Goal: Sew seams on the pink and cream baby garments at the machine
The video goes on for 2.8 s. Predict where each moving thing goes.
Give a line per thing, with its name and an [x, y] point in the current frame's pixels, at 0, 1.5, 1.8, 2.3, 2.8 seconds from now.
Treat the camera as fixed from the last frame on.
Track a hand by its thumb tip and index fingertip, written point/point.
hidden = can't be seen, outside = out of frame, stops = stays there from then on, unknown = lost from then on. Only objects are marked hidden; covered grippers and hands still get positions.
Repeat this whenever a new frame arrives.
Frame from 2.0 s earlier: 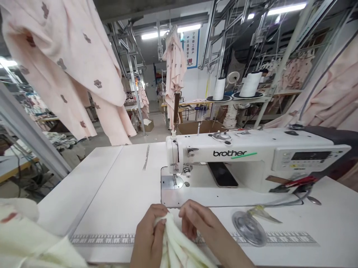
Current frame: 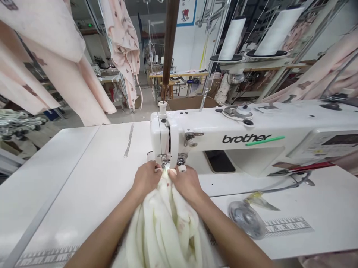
cream printed baby garment: [166, 222] [164, 218] [164, 213] stops
left hand: [158, 169]/[159, 172] [158, 164]/[159, 163] [157, 164]/[157, 166] [157, 166]/[157, 169] [157, 167]/[155, 171]

